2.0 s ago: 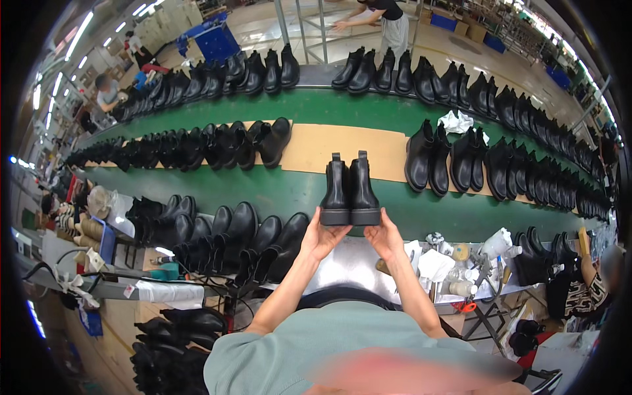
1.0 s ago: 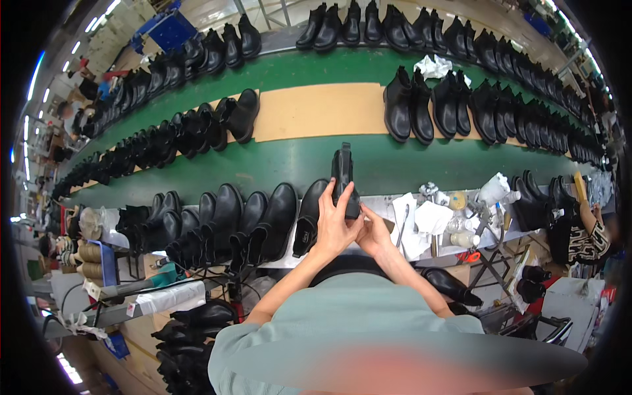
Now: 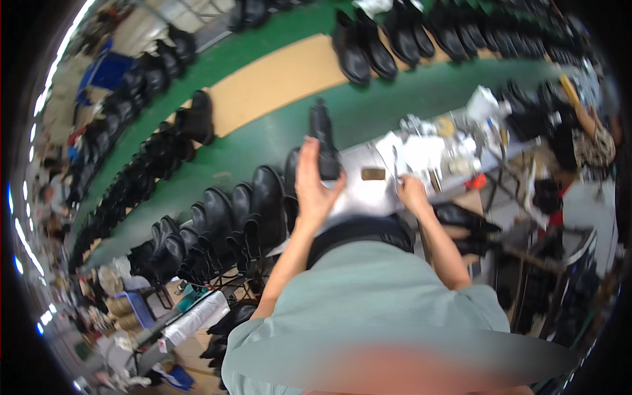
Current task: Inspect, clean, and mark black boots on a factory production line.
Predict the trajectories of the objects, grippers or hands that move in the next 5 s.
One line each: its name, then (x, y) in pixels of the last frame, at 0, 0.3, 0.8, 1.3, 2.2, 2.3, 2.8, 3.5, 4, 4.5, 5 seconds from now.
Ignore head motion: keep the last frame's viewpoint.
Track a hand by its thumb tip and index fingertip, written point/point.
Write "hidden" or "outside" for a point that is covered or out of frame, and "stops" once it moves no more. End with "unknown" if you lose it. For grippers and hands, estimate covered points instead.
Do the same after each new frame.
black ankle boot: (324, 141) (338, 146) (325, 144) (332, 145) (329, 158) (330, 157) (329, 155) (327, 149) (302, 109) (307, 117) (329, 169)
left hand: (339, 174)/(313, 140) (356, 181)/(334, 144) (346, 177)/(317, 143) (356, 178)/(302, 146) (353, 191)/(299, 164) (354, 191)/(301, 163) (353, 189)/(301, 160) (353, 182)/(291, 161) (341, 141)/(255, 150) (341, 142)/(257, 146) (346, 213)/(318, 183)
right hand: (397, 187)/(399, 180) (392, 183)/(398, 175) (391, 185)/(399, 171) (394, 173)/(398, 165) (393, 185)/(400, 174) (393, 186)/(400, 176) (418, 175)/(423, 173) (355, 185)/(350, 153) (334, 148)/(327, 111) (336, 144)/(328, 116) (354, 201)/(345, 173)

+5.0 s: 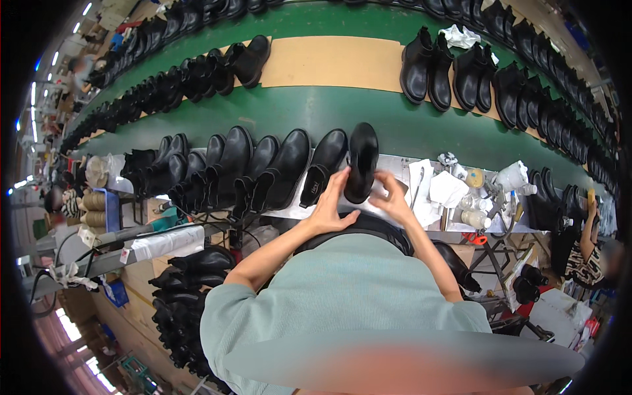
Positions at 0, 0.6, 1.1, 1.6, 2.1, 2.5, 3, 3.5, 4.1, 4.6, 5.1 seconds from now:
black ankle boot: (324, 165) (323, 164) (328, 167) (335, 140) (336, 137) (332, 154) (332, 154) (332, 157) (325, 172) (327, 169) (341, 167)
black ankle boot: (361, 163) (357, 167) (356, 162) (369, 136) (371, 133) (360, 155) (359, 154) (358, 157) (351, 170) (355, 167) (356, 179)
left hand: (359, 210)/(349, 171) (312, 188)/(309, 167) (315, 168)/(319, 154) (320, 105)/(323, 123) (324, 103)/(329, 122) (319, 165)/(321, 154) (323, 165)/(324, 159) (321, 153)/(322, 154) (321, 167)/(312, 162) (325, 166)/(317, 161) (325, 152)/(329, 151)
right hand: (369, 203)/(372, 174) (375, 186)/(372, 173) (361, 158)/(363, 150) (369, 103)/(368, 115) (372, 105)/(370, 117) (364, 152)/(368, 152) (380, 167)/(363, 149) (369, 163)/(350, 150) (361, 183)/(340, 166) (357, 186)/(343, 168) (365, 176)/(349, 180)

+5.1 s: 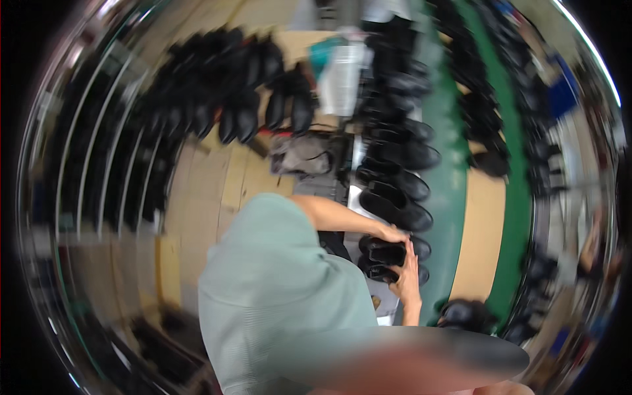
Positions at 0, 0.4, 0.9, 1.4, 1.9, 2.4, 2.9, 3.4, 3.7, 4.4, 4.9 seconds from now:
black ankle boot: (390, 249) (388, 257) (183, 152) (119, 168) (114, 137) (125, 116) hidden hidden hidden hidden hidden
black ankle boot: (387, 272) (389, 280) (195, 173) (118, 178) (123, 116) (140, 92) (146, 87) hidden hidden hidden hidden
left hand: (408, 238)/(406, 238) (363, 199)/(381, 203) (184, 194)/(204, 164) (115, 188)/(130, 163) (103, 148)/(114, 134) (119, 112)/(121, 116) (125, 97)/(125, 101) (128, 103)/(128, 106) (121, 127)/(120, 130) (123, 104)/(124, 101) (160, 143)/(170, 129)
right hand: (388, 280)/(387, 266) (395, 270)/(411, 261) (195, 163)/(205, 152) (118, 166)/(118, 156) (124, 122)/(134, 108) (140, 90)/(146, 77) (140, 86)/(149, 78) (147, 105)/(150, 100) (138, 102)/(140, 101) (135, 121)/(142, 118) (167, 184)/(178, 180)

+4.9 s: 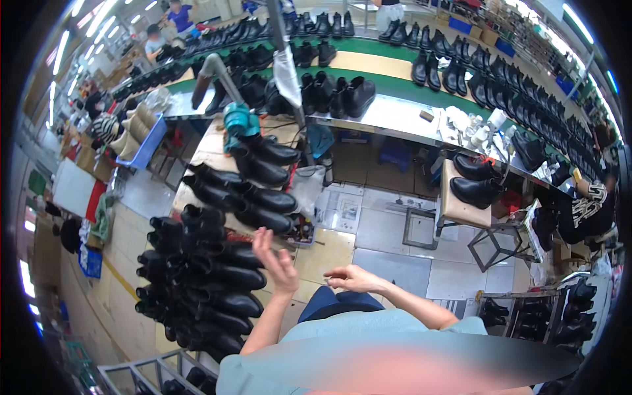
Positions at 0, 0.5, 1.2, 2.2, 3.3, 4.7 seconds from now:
crumpled white cloth: (443, 62) (443, 62) (443, 62) (447, 80) (434, 76) (405, 42)
left hand: (282, 252)/(269, 235) (371, 168)/(367, 160) (386, 121)/(379, 118) (385, 157)/(364, 137) (396, 158)/(366, 140) (394, 143)/(384, 136)
right hand: (328, 286)/(323, 277) (374, 185)/(372, 180) (424, 92)/(424, 89) (454, 73)/(460, 76) (431, 77)/(434, 77) (407, 49)/(405, 43)

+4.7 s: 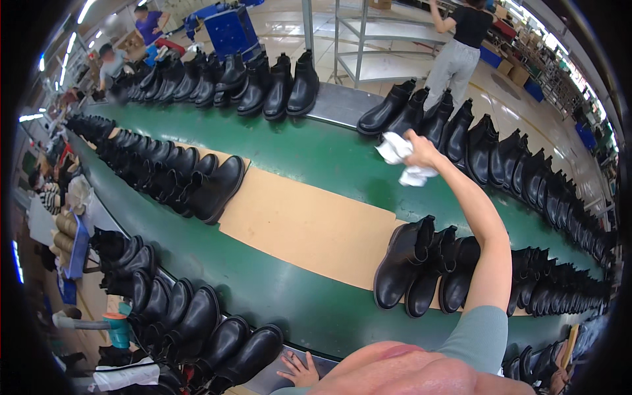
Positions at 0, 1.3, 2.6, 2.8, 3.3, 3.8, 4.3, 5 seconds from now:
crumpled white cloth: (405, 158) (327, 121) stops
black ankle boot: (400, 265) (400, 265) (339, 368) outside (354, 362) (348, 384) (354, 385) (380, 387)
black ankle boot: (427, 279) (427, 279) (332, 319) (305, 369) (329, 363) (313, 358) (315, 351) (302, 377)
left hand: (313, 371)/(305, 352) (335, 385)/(304, 357) (264, 353)/(270, 328) (296, 352)/(292, 334) (266, 348)/(298, 355) (288, 357)/(316, 353) (297, 352)/(321, 341) (310, 383)/(325, 371)
right hand: (406, 165)/(406, 143) (405, 184)/(415, 160) (349, 352)/(342, 347) outside (365, 374)/(351, 368) (383, 387)/(367, 370) (387, 384)/(373, 376) (401, 366)/(375, 363)

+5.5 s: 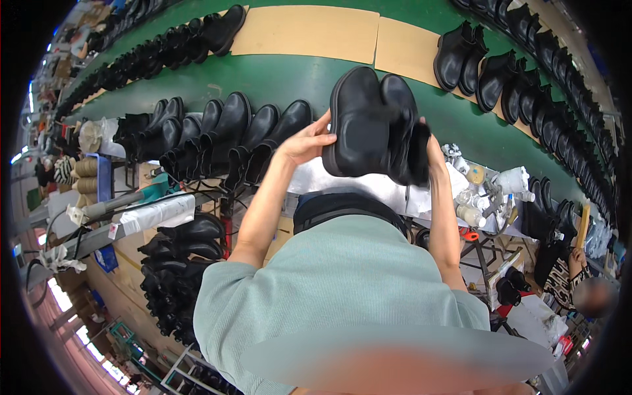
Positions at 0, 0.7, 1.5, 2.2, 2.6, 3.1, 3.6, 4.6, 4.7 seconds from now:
black ankle boot: (405, 123) (390, 85) (412, 111) (371, 140) (374, 131) (376, 134) (341, 45) (275, 24) (275, 24)
black ankle boot: (357, 123) (355, 83) (329, 95) (341, 139) (334, 132) (337, 134) (305, 41) (250, 26) (250, 26)
left hand: (334, 132)/(343, 108) (333, 100)/(350, 105) (293, 106)/(309, 104) (352, 181)/(344, 153) (364, 160)/(355, 142) (369, 157)/(360, 154) (310, 37)/(304, 42) (357, 184)/(357, 152) (359, 187)/(357, 151)
right hand: (421, 121)/(409, 122) (413, 109)/(394, 114) (448, 136)/(425, 126) (375, 178)/(377, 162) (382, 171)/(380, 159) (381, 170)/(383, 165) (404, 139)/(405, 126) (455, 47)/(467, 45) (457, 50)/(466, 47)

